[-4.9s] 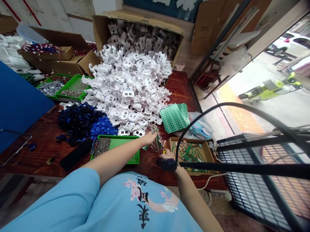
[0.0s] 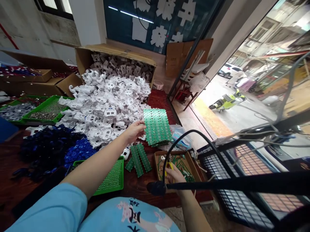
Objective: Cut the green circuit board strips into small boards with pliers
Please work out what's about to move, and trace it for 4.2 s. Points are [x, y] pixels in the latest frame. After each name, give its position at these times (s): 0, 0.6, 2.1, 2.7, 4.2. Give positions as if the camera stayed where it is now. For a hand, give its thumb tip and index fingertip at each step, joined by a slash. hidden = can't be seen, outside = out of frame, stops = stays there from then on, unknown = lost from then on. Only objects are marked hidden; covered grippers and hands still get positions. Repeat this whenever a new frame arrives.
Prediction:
yellow-handled pliers: hidden [149, 154] [160, 159] hidden [145, 153]
green circuit board panel: [157, 126] [129, 130] [119, 134] [126, 137] [130, 137]
left hand: [147, 127]/[144, 124] [118, 136]/[115, 132] [114, 138]/[111, 136] [120, 143]/[117, 140] [125, 138]/[122, 137]

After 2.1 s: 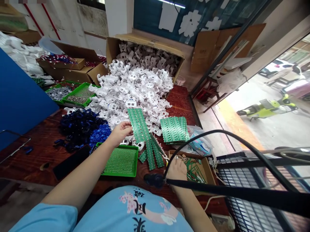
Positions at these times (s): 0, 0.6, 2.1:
yellow-handled pliers: [175, 159] hidden [163, 149]
green circuit board panel: [139, 126] [144, 129] [149, 130]
left hand: [135, 129]/[131, 126] [139, 134]/[137, 130] [145, 131]/[142, 128]

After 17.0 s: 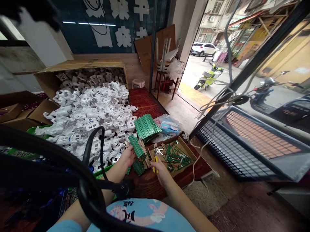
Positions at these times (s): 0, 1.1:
yellow-handled pliers: [155, 161] [156, 175]
right hand: [153, 163]/[150, 157] [154, 179]/[151, 174]

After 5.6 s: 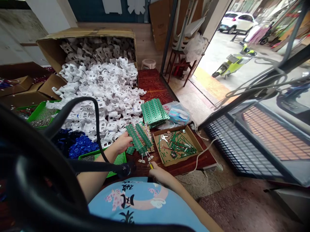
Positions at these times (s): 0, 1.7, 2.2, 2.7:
right hand: [151, 174]/[147, 167] [147, 169]/[143, 161] [147, 173]/[144, 169] [151, 164]/[146, 162]

